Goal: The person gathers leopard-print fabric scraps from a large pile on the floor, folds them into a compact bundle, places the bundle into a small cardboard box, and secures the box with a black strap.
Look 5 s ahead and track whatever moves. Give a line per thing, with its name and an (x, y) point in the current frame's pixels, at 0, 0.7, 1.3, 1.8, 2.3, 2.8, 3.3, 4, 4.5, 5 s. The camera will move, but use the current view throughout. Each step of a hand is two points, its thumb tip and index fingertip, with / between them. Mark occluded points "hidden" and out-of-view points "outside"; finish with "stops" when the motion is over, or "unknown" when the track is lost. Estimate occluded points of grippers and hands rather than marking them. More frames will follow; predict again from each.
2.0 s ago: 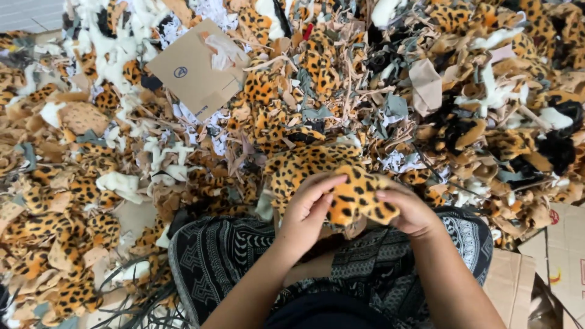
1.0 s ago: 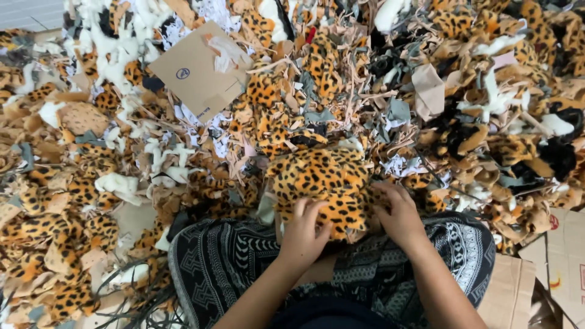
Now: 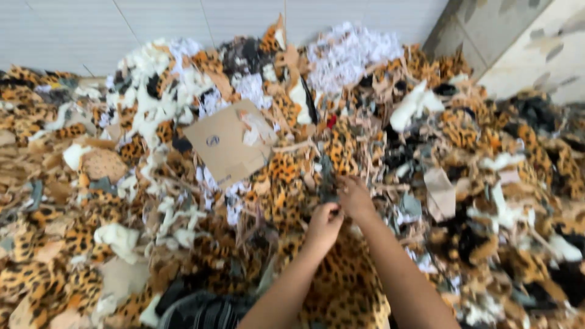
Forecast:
leopard-print fabric strip: (342, 150) (342, 150) (342, 155) (346, 226) (338, 311) (329, 320) (330, 323) (335, 319) hidden hidden
left hand: (344, 211)/(340, 207) (337, 218)/(340, 211) (329, 204)/(333, 204) (348, 233)/(355, 234) (303, 310)/(298, 294) (292, 319)/(288, 307) (282, 308)/(283, 303) (336, 278)/(338, 254) (358, 277)/(355, 247) outside
right hand: (339, 192)/(341, 177) (378, 183)/(373, 174) (352, 173)/(351, 168) (393, 228)/(350, 242) (374, 307)/(376, 288) (367, 315)/(371, 300) (383, 305)/(381, 293) (341, 272)/(347, 248) (360, 274)/(369, 249) outside

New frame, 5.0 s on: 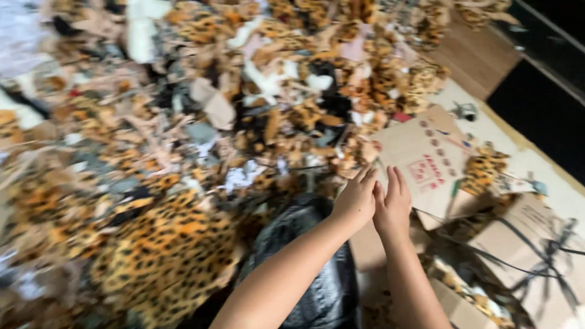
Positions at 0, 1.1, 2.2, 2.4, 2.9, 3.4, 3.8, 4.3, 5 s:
cardboard piece with red JANGA print: (419, 164) (402, 181) (190, 240) (197, 238) (182, 251) (190, 253) (189, 253) (182, 252) (176, 255)
left hand: (373, 187)/(377, 167) (377, 197)/(355, 194) (121, 306)/(123, 296) (129, 306)/(130, 295) (142, 282)/(125, 259) (172, 263)/(146, 240) (166, 259)/(148, 236) (195, 257)/(161, 234) (195, 256)/(160, 234)
right hand: (376, 184)/(388, 167) (397, 191)/(430, 186) (222, 230)/(219, 217) (227, 221)/(226, 209) (155, 249)/(133, 245) (154, 249)/(138, 232) (164, 244)/(150, 227) (238, 202)/(220, 189) (236, 186)/(235, 182)

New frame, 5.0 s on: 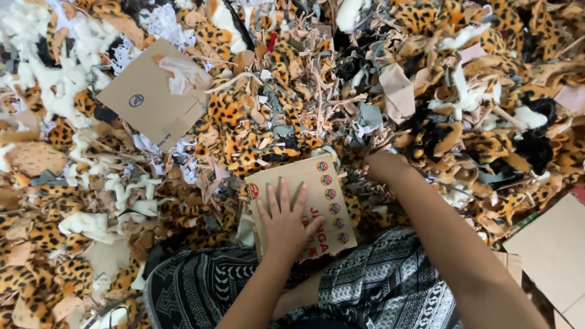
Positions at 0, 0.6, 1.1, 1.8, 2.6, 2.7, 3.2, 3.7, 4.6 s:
cardboard piece with red JANGA print: (301, 208) (298, 213) (300, 209) (300, 208) (301, 210) (299, 210) (295, 219) stops
black strap: (367, 163) (316, 199) (334, 185) (335, 184) (329, 190) (326, 192) (278, 201) (299, 189) (299, 197)
left hand: (326, 219)/(304, 185) (324, 217)/(303, 184) (248, 218)/(250, 213) (237, 195)/(232, 221) (241, 224)/(246, 236) (261, 216)/(261, 231) (273, 195)/(298, 180) (304, 207)/(307, 186) (304, 196)/(301, 185)
right hand: (369, 174)/(367, 169) (299, 204)/(301, 202) (295, 194)/(303, 194) (298, 195)/(305, 194) (298, 194)/(303, 194) (296, 195)/(302, 195) (288, 205)/(289, 204) (305, 192)/(305, 199) (325, 162)/(310, 162)

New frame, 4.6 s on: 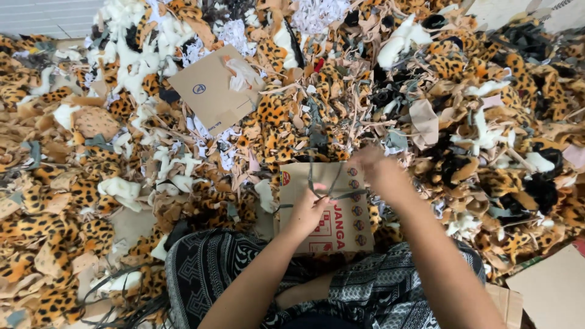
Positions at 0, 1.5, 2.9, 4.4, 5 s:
left hand: (330, 196)/(328, 187) (315, 197)/(309, 205) (321, 190)/(319, 179) (303, 180)/(309, 194) (316, 190)/(315, 196)
right hand: (360, 164)/(345, 163) (340, 188)/(345, 188) (328, 186)/(329, 198) (351, 171)/(356, 188) (356, 174)/(357, 185)

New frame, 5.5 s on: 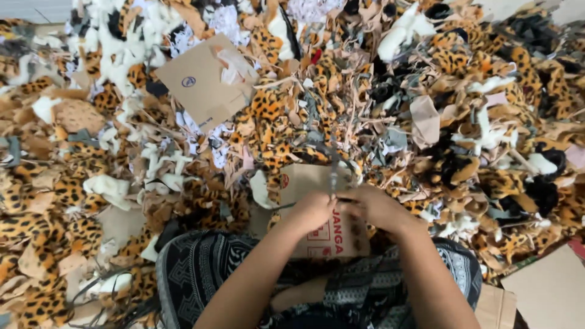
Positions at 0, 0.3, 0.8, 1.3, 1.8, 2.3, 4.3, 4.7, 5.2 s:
stack of leopard-print fabric: (316, 216) (316, 216) (316, 216) (316, 216) (316, 216) (316, 216) (316, 216) (316, 216) (328, 217)
cardboard piece with red JANGA print: (323, 212) (323, 212) (323, 212) (323, 212) (323, 212) (323, 212) (323, 212) (329, 216) (365, 210)
black strap: (336, 199) (330, 205) (329, 201) (322, 197) (327, 194) (315, 202) (315, 202) (318, 211) (352, 204)
black strap: hidden hidden hidden hidden hidden hidden (346, 42) (281, 190) (269, 229)
left hand: (338, 201)/(329, 215) (326, 204)/(329, 201) (328, 210)/(330, 198) (318, 187)/(317, 192) (314, 205)/(307, 208) (310, 209)/(306, 199) (282, 219)/(285, 209) (283, 199)/(287, 197) (260, 171)/(264, 172)
right hand: (334, 208)/(335, 199) (339, 224)/(340, 228) (329, 189)/(316, 172) (320, 190)/(316, 174) (341, 189)/(344, 186) (321, 177)/(313, 165) (354, 124)/(344, 117) (320, 216)/(324, 205) (377, 189)/(375, 188)

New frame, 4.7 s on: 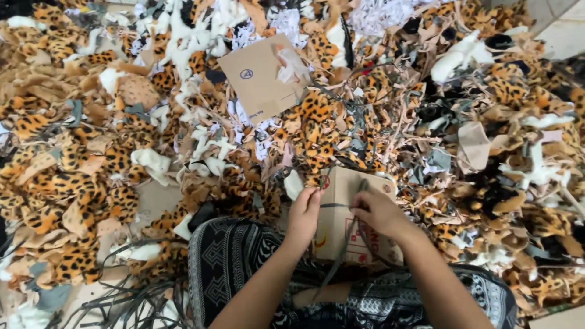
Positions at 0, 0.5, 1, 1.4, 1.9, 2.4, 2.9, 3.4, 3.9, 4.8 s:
stack of leopard-print fabric: (353, 221) (366, 214) (369, 205) (338, 209) (349, 217) stops
cardboard piece with red JANGA print: (359, 217) (406, 213) (409, 192) (347, 205) (359, 216) stops
black strap: (355, 207) (406, 199) (407, 173) (336, 198) (363, 194) stops
black strap: (318, 183) (299, 220) (312, 247) (360, 130) (365, 136) (370, 170) (380, 203) (366, 203) (368, 182) (384, 203)
left hand: (319, 192)/(322, 191) (300, 162)/(302, 164) (345, 264)/(344, 261) (370, 318)/(357, 319) (365, 245)/(377, 263) (352, 255)/(363, 255) (378, 215)/(374, 194) (367, 196)/(367, 195) (382, 203)/(377, 207) (378, 209)/(375, 204)
right hand: (350, 215)/(354, 206) (419, 194)/(416, 194) (423, 152)/(420, 153) (339, 181)/(339, 179) (360, 137)/(374, 134) (387, 149)/(374, 164) (391, 217)/(370, 226) (376, 208)/(373, 203) (377, 181)/(372, 187) (392, 183)/(392, 187)

